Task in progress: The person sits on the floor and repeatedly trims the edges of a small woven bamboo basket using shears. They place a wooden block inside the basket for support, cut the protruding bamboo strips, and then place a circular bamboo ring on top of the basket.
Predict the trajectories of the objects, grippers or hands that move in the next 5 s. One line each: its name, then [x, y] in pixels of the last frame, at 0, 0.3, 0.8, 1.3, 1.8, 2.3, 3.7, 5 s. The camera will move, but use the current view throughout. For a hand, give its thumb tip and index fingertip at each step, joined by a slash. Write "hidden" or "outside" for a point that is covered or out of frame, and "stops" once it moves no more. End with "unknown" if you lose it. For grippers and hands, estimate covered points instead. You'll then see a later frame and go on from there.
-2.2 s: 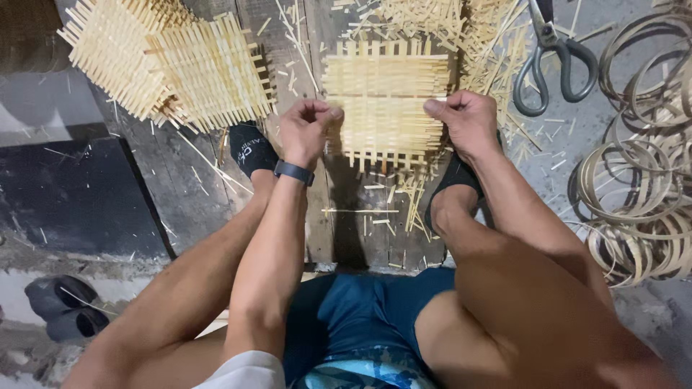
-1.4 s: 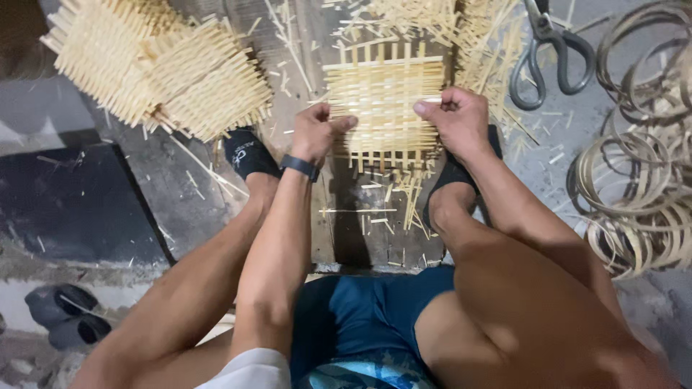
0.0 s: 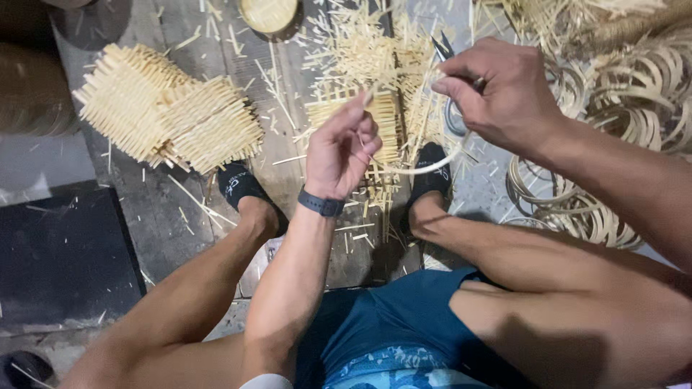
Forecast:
woven bamboo mat (basket): [373, 132] [373, 132] [373, 132] [373, 132] [373, 132] [373, 132] [352, 107] [349, 110]
thin bamboo ring: [416, 128] [394, 152] [356, 76] [355, 124] [357, 122] [352, 120] [352, 114] [351, 114]
left hand: [351, 105]/[367, 90] [340, 46]/[374, 101] [297, 68]/[337, 67] [318, 83]/[326, 90] [322, 118]/[318, 116] [323, 122]/[317, 119] [339, 77]/[339, 79] [321, 96]/[305, 74]
right hand: [437, 84]/[440, 72] [376, 105]/[372, 98] [382, 53]/[374, 40] [379, 69]/[384, 102] [385, 110]/[387, 104] [382, 109]/[386, 103] [345, 142]/[347, 156] [372, 32]/[375, 32]

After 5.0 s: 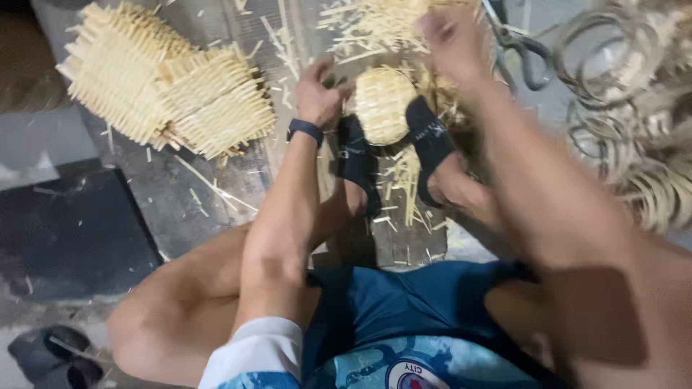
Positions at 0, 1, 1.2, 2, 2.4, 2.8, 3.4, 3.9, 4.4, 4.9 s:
woven bamboo mat (basket): [384, 105] [406, 76] [403, 82] [399, 76] [394, 72] [392, 72] [393, 69] [381, 70] [385, 68] [387, 67]
thin bamboo ring: [384, 105] [398, 82] [396, 89] [394, 84] [388, 81] [387, 81] [389, 78] [377, 78] [381, 77] [384, 76]
large metal shears: [506, 38] [520, 68] [495, 97] [457, 71] [450, 66] [451, 60] [437, 55] [443, 50] [452, 47] [454, 54]
round wooden mold block: hidden [392, 84] [393, 89] [397, 84] [391, 83] [390, 84] [392, 81] [378, 81] stops
left hand: [351, 85]/[331, 56] [407, 104]/[386, 60] [410, 111]/[398, 59] [389, 113]/[394, 63] [390, 105]/[389, 60] [398, 106]/[386, 61] [398, 108]/[380, 64] [388, 109]/[376, 71] [398, 100]/[388, 70] [401, 103]/[396, 74]
right hand: [419, 9]/[422, 8] [498, 110]/[510, 97] [486, 120]/[506, 107] [477, 97]/[490, 87] [471, 94]/[481, 77] [468, 83]/[481, 71] [463, 82]/[484, 67] [464, 83]/[476, 69] [459, 79]/[483, 61] [472, 96]/[498, 67]

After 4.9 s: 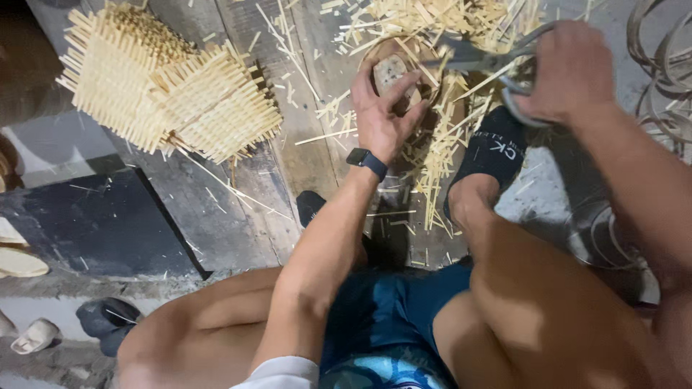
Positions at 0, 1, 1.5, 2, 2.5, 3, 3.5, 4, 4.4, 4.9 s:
woven bamboo mat (basket): [400, 76] [404, 75] [407, 79] [427, 96] [416, 84] [406, 78] [393, 80] hidden hidden hidden
woven bamboo mat (basket): [216, 103] [216, 103] [216, 103] [216, 103] [216, 103] [216, 103] [216, 103] [216, 103] [216, 103] [228, 78]
thin bamboo ring: [400, 76] [404, 75] [407, 79] [427, 96] [416, 84] [406, 78] [393, 80] hidden hidden hidden
large metal shears: [487, 62] [479, 56] [544, 37] outside stops
round wooden mold block: [397, 79] [404, 77] [406, 84] [423, 105] [415, 80] [410, 84] [449, 102] [445, 92] [403, 87] [402, 84]
left hand: [421, 106]/[415, 74] [414, 119]/[422, 95] [396, 80]/[390, 62] [419, 56]/[418, 46] [373, 83]/[384, 84] [373, 104]/[369, 89] [366, 54]/[377, 54] [388, 62]/[392, 69] [272, 69]/[227, 77] [198, 107]/[196, 113]
right hand: [512, 88]/[551, 52] [493, 79]/[526, 45] [541, 47]/[580, 21] [452, 85]/[458, 84] [449, 101]/[448, 106] [461, 78]/[452, 96] [457, 99]/[443, 90] [461, 98]/[445, 81] [434, 85]/[434, 75] [440, 83]/[438, 88]

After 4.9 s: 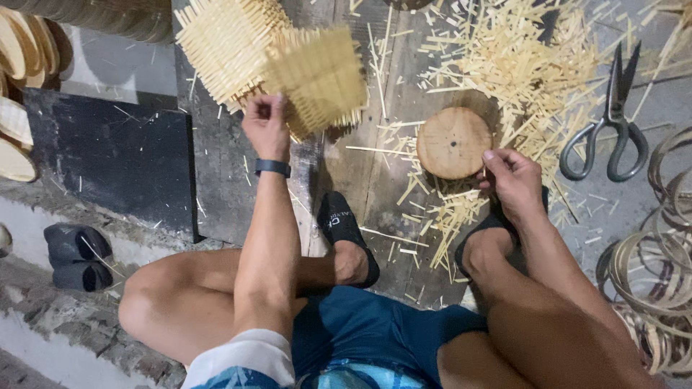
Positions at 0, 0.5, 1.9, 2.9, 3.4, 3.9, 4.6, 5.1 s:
woven bamboo mat (basket): [314, 81] [455, 150] stops
thin bamboo ring: hidden hidden hidden [484, 243] [471, 126] [466, 161] [457, 143] [454, 150]
left hand: [279, 93]/[274, 97] [415, 132]/[405, 125] [389, 115]/[370, 93] [457, 117]/[466, 180] [390, 104]/[416, 104] [429, 101]/[414, 125] [419, 105]/[421, 109] [418, 138]/[411, 129]
right hand: [488, 153]/[483, 157] [492, 156]/[496, 152] [689, 242]/[687, 238] [482, 186]/[486, 183] [592, 130]/[536, 132] [551, 131]/[513, 169] [503, 151]/[504, 143] [493, 149]/[502, 142]

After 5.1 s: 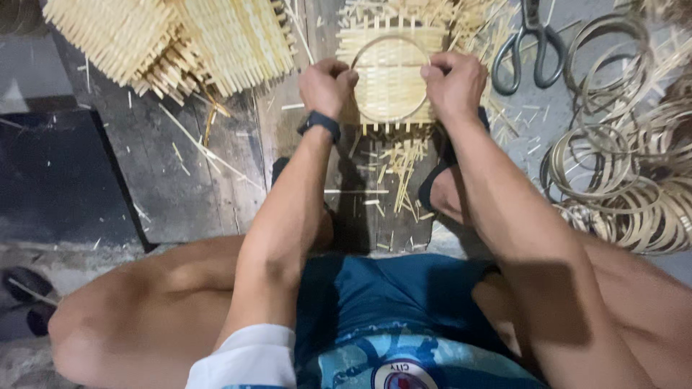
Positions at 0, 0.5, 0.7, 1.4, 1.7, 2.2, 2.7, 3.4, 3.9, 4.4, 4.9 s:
woven bamboo mat (basket): [391, 76] [391, 76] [391, 76] [395, 76] [395, 77] [390, 79] [407, 62] [399, 57] [402, 62] [403, 58] [397, 61]
thin bamboo ring: [389, 79] [388, 79] [389, 82] [393, 82] [393, 83] [392, 85] [405, 61] [395, 63] [398, 69] [399, 64] [392, 68]
large metal shears: [531, 26] [531, 26] [531, 26] [531, 26] [531, 26] [531, 26] [531, 26] [522, 51] [460, 70] [459, 58] [468, 63]
left hand: [351, 74]/[343, 67] [351, 68]/[344, 66] [352, 69]/[346, 66] [390, 36]/[388, 28] [394, 25]/[383, 35] [396, 24]/[382, 43] [392, 82]/[396, 70] [409, 97]/[391, 40] [413, 84]/[383, 44] [406, 93]/[392, 43] [399, 100]/[410, 53]
right hand: [426, 68]/[432, 59] [419, 70]/[428, 66] [420, 71]/[429, 68] [391, 110]/[391, 128] [377, 119]/[374, 136] [416, 57]/[424, 65] [608, 58]/[628, 46] [493, 99]/[505, 85] [468, 102]/[490, 76] [481, 86]/[497, 81] [476, 85]/[493, 67]

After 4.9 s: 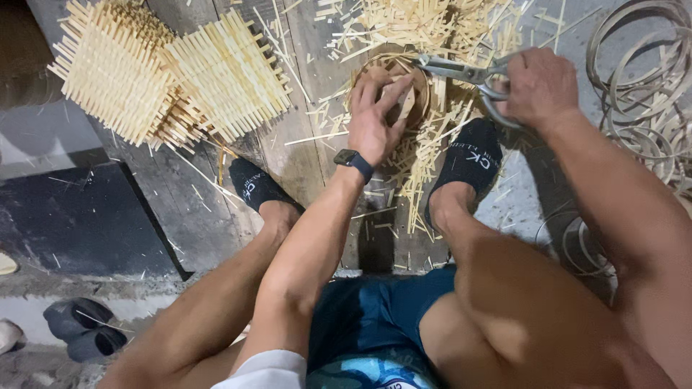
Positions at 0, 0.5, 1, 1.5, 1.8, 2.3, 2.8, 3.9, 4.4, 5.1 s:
woven bamboo mat (basket): [391, 92] [398, 87] [388, 91] [390, 93] [388, 94] [397, 92] [395, 95] [410, 124] [396, 112] [381, 104]
thin bamboo ring: [391, 92] [398, 87] [388, 91] [390, 93] [388, 94] [397, 92] [395, 95] [410, 124] [396, 112] [381, 104]
large metal shears: [476, 76] [453, 71] [461, 72] [464, 76] [461, 75] [463, 74] [477, 66] [546, 44] stops
round wooden mold block: [394, 95] [399, 90] [390, 94] [394, 94] [390, 97] [395, 96] [394, 99] [409, 122] [397, 112] [434, 117]
left hand: [403, 122]/[408, 76] [409, 124]/[418, 94] [406, 115]/[373, 69] [392, 116]/[388, 71] [405, 119]/[378, 74] [408, 126]/[407, 80] [400, 130]/[414, 91] [395, 82]/[392, 76] [378, 130]/[380, 125] [356, 66]/[355, 72]
right hand: [490, 91]/[509, 69] [488, 87]/[509, 69] [490, 94]/[504, 77] [484, 93]/[508, 71] [487, 90]/[501, 88] [480, 89]/[507, 67] [489, 95]/[519, 80] [438, 96]/[441, 101] [429, 118]/[431, 119] [446, 110]/[440, 120]

